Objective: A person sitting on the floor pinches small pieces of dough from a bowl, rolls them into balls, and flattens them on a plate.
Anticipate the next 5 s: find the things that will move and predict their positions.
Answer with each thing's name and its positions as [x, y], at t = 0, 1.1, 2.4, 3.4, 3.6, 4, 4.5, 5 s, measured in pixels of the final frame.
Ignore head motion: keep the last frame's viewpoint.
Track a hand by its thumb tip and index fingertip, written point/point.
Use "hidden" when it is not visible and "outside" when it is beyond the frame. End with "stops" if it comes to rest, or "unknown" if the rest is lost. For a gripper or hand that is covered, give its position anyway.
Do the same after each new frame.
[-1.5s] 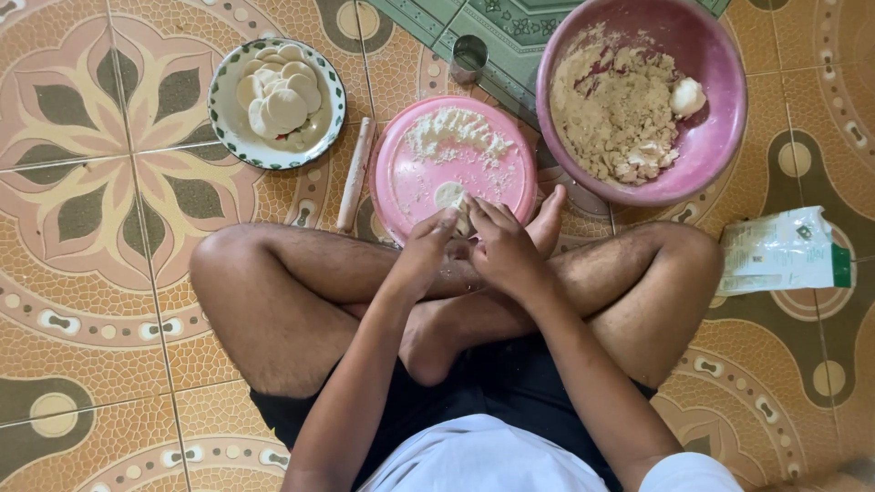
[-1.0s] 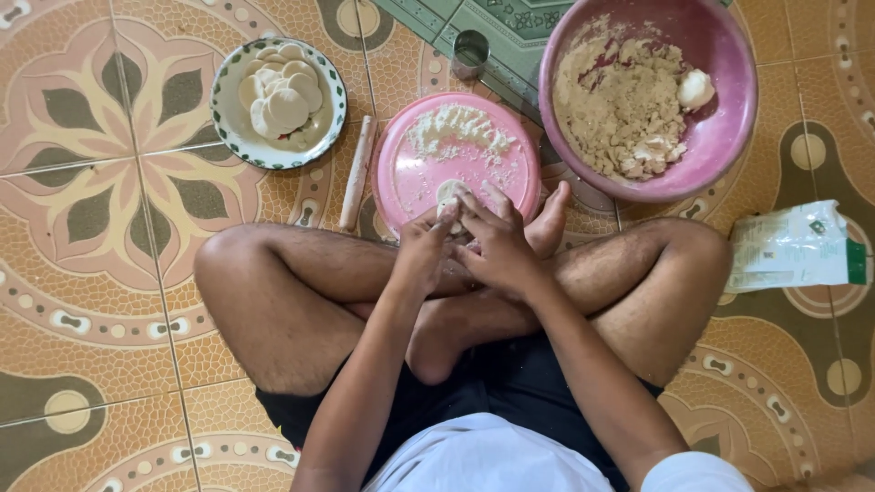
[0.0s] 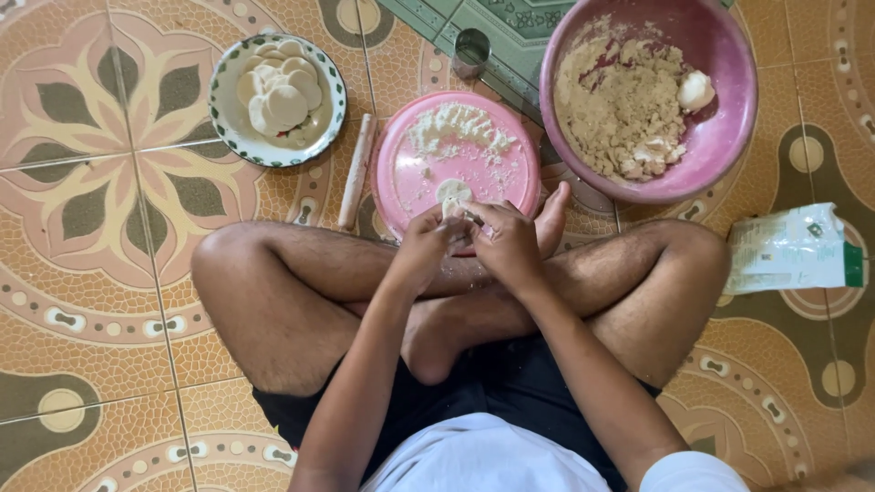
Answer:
soft white dough scrap: [461, 213] [424, 194] [529, 169] [646, 166] [654, 163] [637, 165] stops
flat round dough disc: [454, 193] [454, 193] [454, 193] [454, 193] [454, 193] [454, 193] [447, 197] [438, 209]
left hand: [458, 213]/[464, 215] [429, 193]/[423, 185] [523, 157]/[512, 163] [634, 171]/[622, 163] [640, 167]/[633, 148] [595, 137]/[609, 109] [422, 189]/[424, 181] [419, 198]/[419, 192]
right hand: [468, 226]/[462, 204] [436, 199]/[442, 194] [543, 164]/[546, 156] [642, 178]/[651, 173] [660, 165]/[668, 159] [597, 149]/[608, 149] [448, 215]/[448, 168] [441, 219]/[440, 190]

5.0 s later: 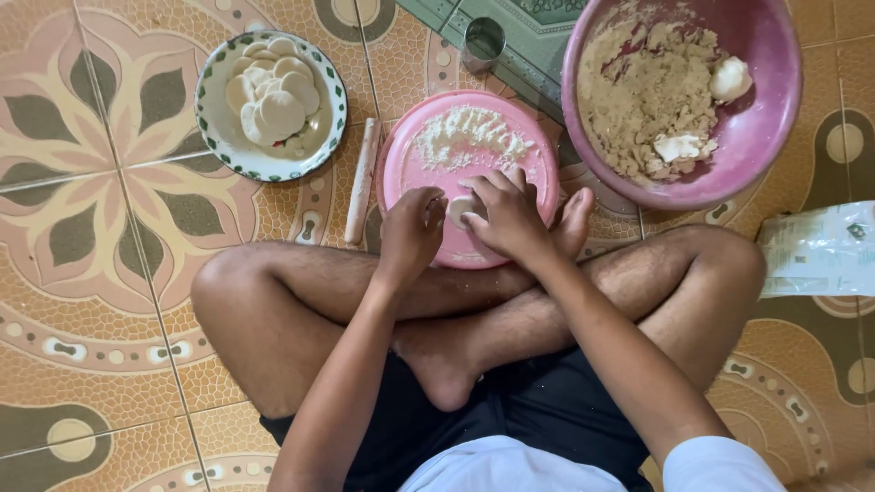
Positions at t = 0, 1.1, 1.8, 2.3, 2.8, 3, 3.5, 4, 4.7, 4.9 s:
soft white dough scrap: [678, 146] [678, 146] [678, 146] [678, 146] [678, 146] [678, 146] [678, 146] [678, 146] [627, 175] [636, 177]
flat round dough disc: [463, 212] [461, 219] [456, 204] [396, 186] [254, 116] [234, 84] [251, 94] [263, 86] stops
left hand: [445, 202]/[444, 194] [446, 219]/[443, 210] [455, 224]/[450, 205] [401, 197]/[397, 191] [253, 128]/[251, 123] [236, 96]/[230, 87] [243, 105]/[236, 91] [426, 103]/[430, 73] [623, 145]/[632, 125] [623, 157]/[630, 136]
right hand: [466, 220]/[464, 189] [489, 220]/[482, 209] [470, 221]/[475, 220] [405, 193]/[415, 195] [270, 117]/[272, 120] [250, 87]/[252, 88] [259, 89]/[272, 83] [436, 106]/[446, 88] [648, 175]/[648, 161] [631, 199]/[637, 181]

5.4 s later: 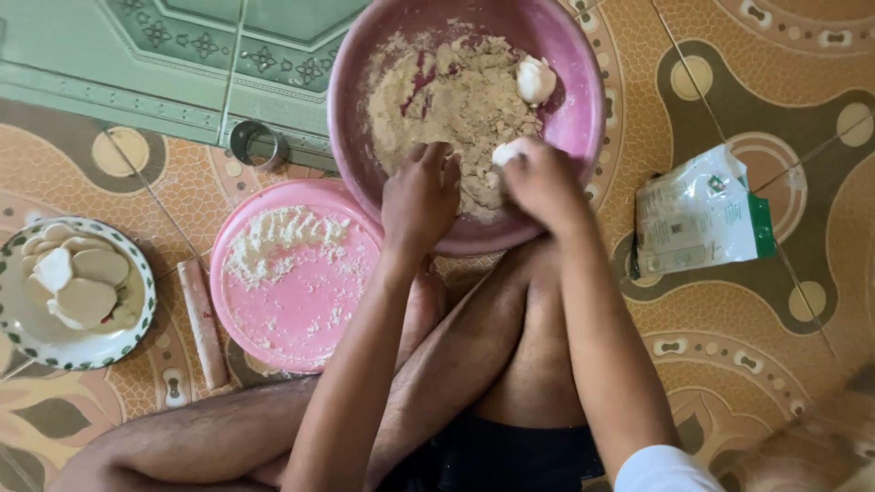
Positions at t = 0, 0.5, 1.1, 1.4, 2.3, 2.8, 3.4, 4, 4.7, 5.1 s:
soft white dough scrap: [507, 153] [478, 150] [481, 150] [468, 147] [468, 150] [468, 146] [465, 147] [467, 146] [459, 138] [447, 137]
left hand: [458, 159]/[451, 153] [478, 167]/[474, 153] [483, 170]/[477, 155] [474, 161]/[471, 151] [476, 160]/[471, 148] [477, 156]/[473, 145] [476, 162]/[468, 148] [470, 161]/[465, 151] [434, 143]/[442, 146] [433, 140]/[437, 134]
right hand: [511, 159]/[513, 158] [478, 154]/[482, 148] [488, 147]/[490, 144] [530, 100]/[533, 83] [550, 99]/[545, 75] [548, 95]/[544, 76] [529, 94]/[525, 103] [532, 103]/[533, 80] [468, 137]/[469, 120] [459, 152]/[469, 111]

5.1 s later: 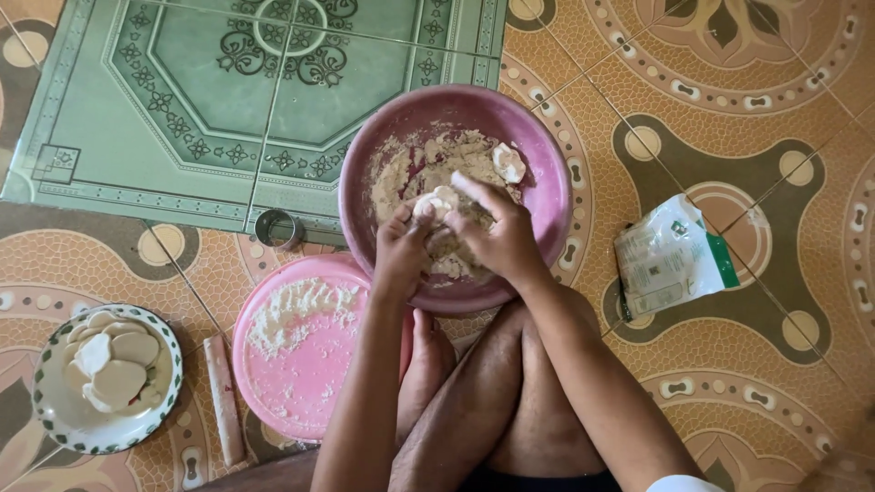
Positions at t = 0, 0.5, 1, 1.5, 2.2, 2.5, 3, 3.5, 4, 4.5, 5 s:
soft white dough scrap: [437, 204] [452, 210] [451, 208] [445, 215] [463, 213] [466, 220] [464, 200] [486, 205] [486, 197] [498, 208] [457, 193]
left hand: [425, 206]/[430, 201] [430, 213]/[432, 207] [445, 222]/[439, 214] [452, 229]/[441, 225] [460, 216]/[449, 203] [460, 222]/[445, 202] [429, 224]/[416, 208] [433, 227]/[421, 212] [427, 225]/[413, 212] [431, 225]/[417, 212] [458, 210]/[448, 193]
right hand: [448, 217]/[455, 181] [452, 226]/[459, 211] [461, 214]/[467, 213] [454, 220]/[457, 215] [492, 171]/[444, 181] [479, 174]/[463, 211] [493, 160]/[466, 179] [503, 143]/[483, 198] [500, 162]/[481, 172] [531, 147]/[505, 190] [507, 161]/[462, 164]

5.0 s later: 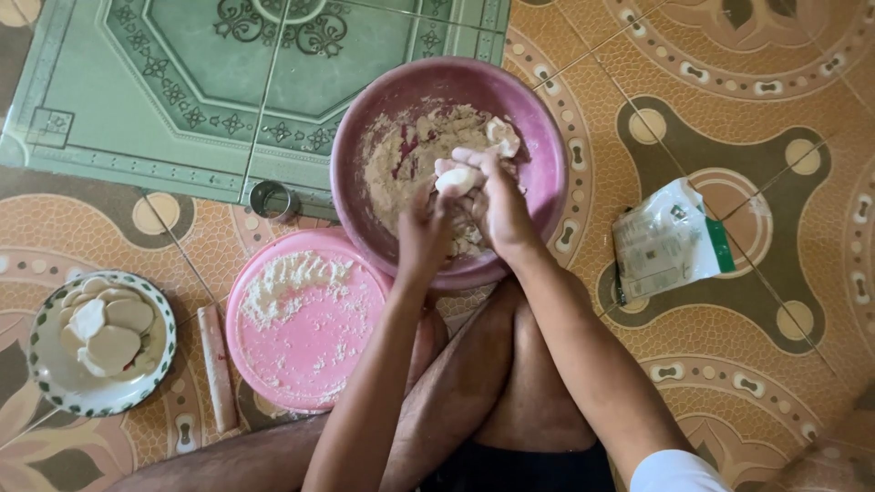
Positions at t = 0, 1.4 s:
soft white dough scrap: [457, 179] [443, 195]
left hand: [458, 197]/[448, 179] [438, 195]/[429, 187]
right hand: [509, 145]/[463, 149] [497, 155]/[507, 142]

